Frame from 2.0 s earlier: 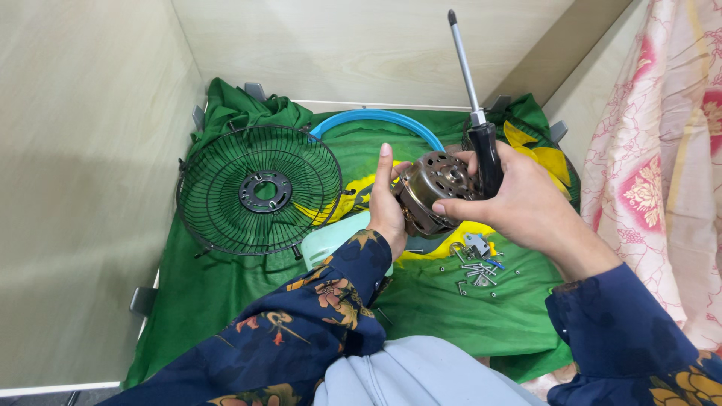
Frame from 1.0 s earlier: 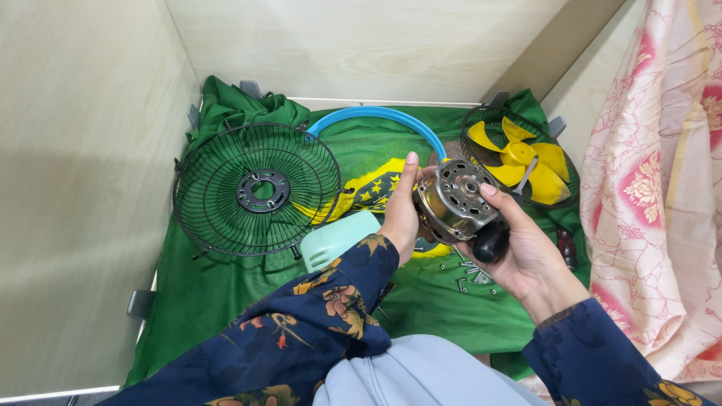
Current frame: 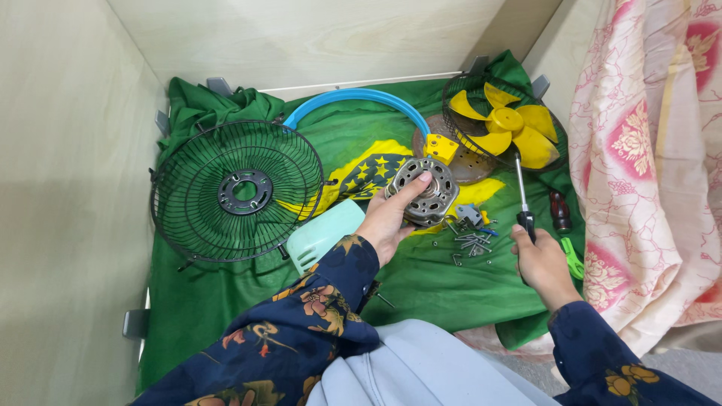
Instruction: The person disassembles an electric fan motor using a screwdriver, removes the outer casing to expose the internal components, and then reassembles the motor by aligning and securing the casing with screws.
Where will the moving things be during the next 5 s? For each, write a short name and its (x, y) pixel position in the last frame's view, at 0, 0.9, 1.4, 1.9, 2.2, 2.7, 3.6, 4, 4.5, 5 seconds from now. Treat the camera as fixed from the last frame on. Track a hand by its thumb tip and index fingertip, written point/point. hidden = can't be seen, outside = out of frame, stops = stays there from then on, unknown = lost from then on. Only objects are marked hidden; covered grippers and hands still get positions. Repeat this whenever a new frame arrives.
metal fan motor: (424, 191) (418, 194) (420, 196) (424, 201) (425, 202) (424, 203) (439, 229) (437, 227) stops
black-handled screwdriver: (526, 218) (509, 225) (521, 230) stops
long silver screw: hidden hidden hidden (459, 198) (453, 192) (456, 221) (443, 232) (440, 231) hidden hidden
long silver screw: hidden hidden hidden hidden hidden hidden hidden hidden (474, 248) (464, 236)
left hand: (424, 179)/(420, 182) (419, 177)/(417, 185) (419, 181)/(420, 187) (423, 187)/(414, 189) (423, 187)/(418, 189) (421, 187)/(414, 191) (437, 254)/(425, 196) (447, 234)/(442, 212) (443, 231)/(430, 203) (439, 235)/(425, 194)
right hand: (517, 230)/(517, 242) (504, 239)/(508, 225) (490, 233)/(495, 228) (470, 200)/(472, 192) (460, 191)/(458, 194) (465, 196)/(451, 201) (458, 239)/(457, 220) (455, 234)/(450, 231) (483, 255)/(486, 250) (476, 237)/(480, 232)

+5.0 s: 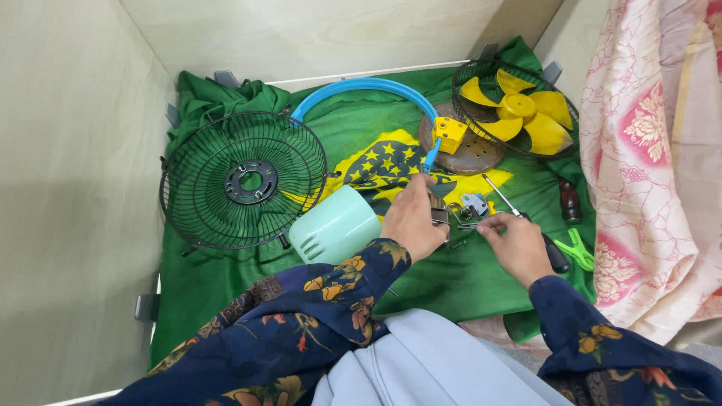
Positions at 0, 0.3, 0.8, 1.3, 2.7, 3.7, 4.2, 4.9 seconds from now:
right hand: (480, 227)/(484, 222) (477, 213)/(483, 211) (455, 235)/(453, 222) (455, 232)/(450, 221) (451, 231)/(452, 222) (447, 204)/(448, 201) stops

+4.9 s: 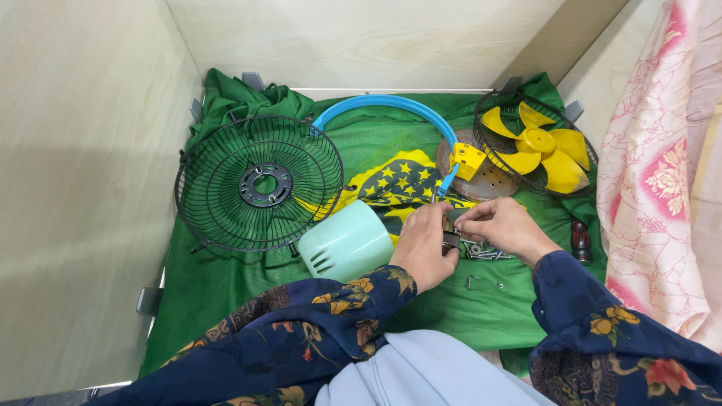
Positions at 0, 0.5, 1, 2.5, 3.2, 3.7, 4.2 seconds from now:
metal fan motor: (448, 237) (450, 236) (450, 240) (444, 231) (442, 223) (445, 233) (443, 230)
black-handled screwdriver: hidden hidden hidden (513, 228) (544, 264) (491, 220) (484, 217)
left hand: (454, 250)/(446, 207) (456, 250)/(447, 206) (457, 254)/(451, 210) (458, 241)/(446, 210) (466, 229)/(438, 205) (446, 219)/(441, 212) (440, 218)/(439, 205)
right hand: (463, 227)/(460, 226) (463, 228)/(457, 229) (463, 230)/(459, 230) (509, 238)/(517, 234) (524, 267)/(519, 274) (458, 234)/(478, 231) (457, 232)/(474, 228)

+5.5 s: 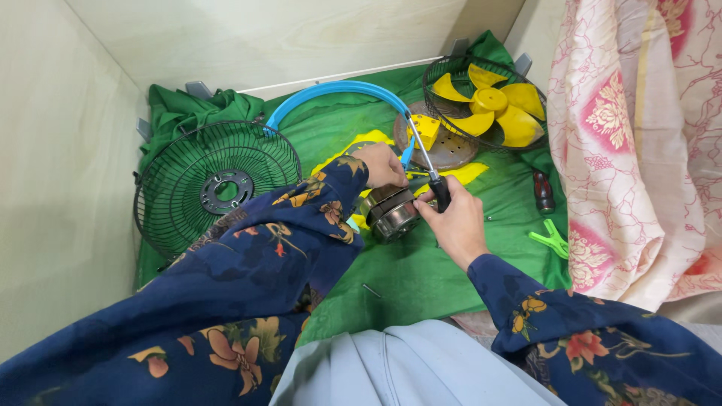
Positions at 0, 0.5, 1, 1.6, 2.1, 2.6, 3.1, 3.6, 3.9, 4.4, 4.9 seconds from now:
metal fan motor: (391, 211) (393, 211) (408, 207) (396, 183) (392, 187) (395, 191) (397, 189) (397, 189) (397, 189) (397, 189) (391, 194)
black-handled screwdriver: (437, 184) (442, 186) (450, 187) (452, 202) (463, 230) (460, 236) (472, 242) (478, 236) (479, 232) (471, 234) (467, 233)
left hand: (404, 185)/(401, 180) (405, 182)/(402, 181) (414, 240)/(401, 184) (400, 205)/(393, 162) (401, 208)/(386, 159) (401, 214)/(392, 164) (399, 144)/(393, 146) (412, 159)/(408, 160) (407, 160)/(404, 160) (401, 148)/(406, 140) (400, 164)/(403, 157)
right hand: (419, 203)/(432, 200) (421, 203)/(436, 200) (421, 202)/(441, 202) (448, 222)/(453, 200) (464, 246)/(464, 222) (462, 253)/(462, 229) (475, 260)/(473, 236) (482, 252)/(479, 230) (483, 249)/(479, 227) (475, 250)/(470, 227) (470, 248)/(468, 226)

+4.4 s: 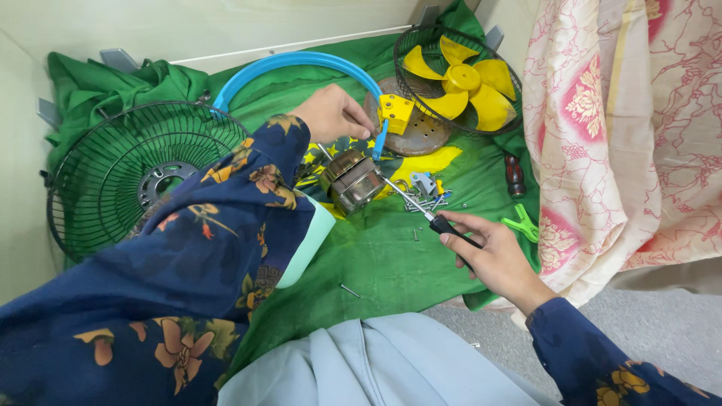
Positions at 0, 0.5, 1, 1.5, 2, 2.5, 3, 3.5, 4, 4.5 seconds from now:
black-handled screwdriver: (439, 224) (435, 224) (431, 225) (431, 224) (430, 226) (431, 224) (427, 223) (429, 223) (428, 221) (423, 225)
left hand: (365, 135)/(369, 125) (364, 152)/(368, 144) (358, 155)/(353, 145) (362, 155)/(350, 148) (379, 195)/(355, 156) (377, 177)/(356, 159) (371, 170)/(352, 160) (369, 170)/(356, 158) stops
right hand: (444, 241)/(438, 217) (439, 240)/(436, 216) (436, 241)/(432, 217) (436, 241)/(432, 217) (434, 242)/(429, 217) (434, 241)/(431, 216) (432, 241)/(429, 215) (432, 241)/(431, 216) (434, 235)/(434, 221) (432, 235)/(427, 230)

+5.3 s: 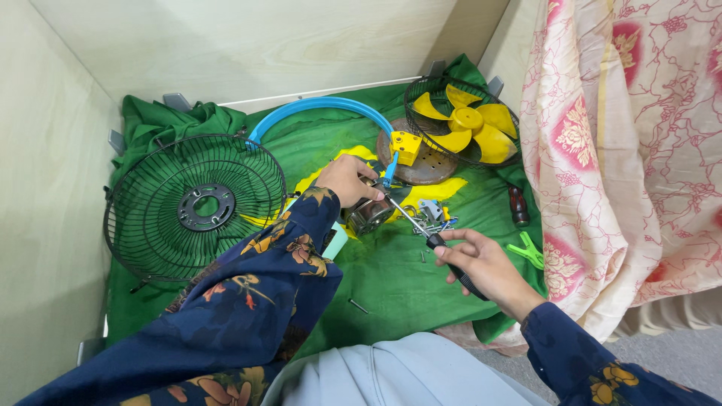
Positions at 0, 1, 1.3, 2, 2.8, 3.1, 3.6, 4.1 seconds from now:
left hand: (379, 199)/(373, 178) (380, 199)/(372, 178) (376, 177)/(375, 175) (377, 172)/(376, 171) (387, 207)/(372, 179) (383, 204)/(367, 178) stops
right hand: (440, 257)/(441, 244) (442, 250)/(437, 247) (439, 252)/(436, 245) (438, 255)/(439, 243) (435, 250)/(431, 246) (429, 255)/(436, 240) (432, 255)/(443, 237) (439, 249)/(448, 227)

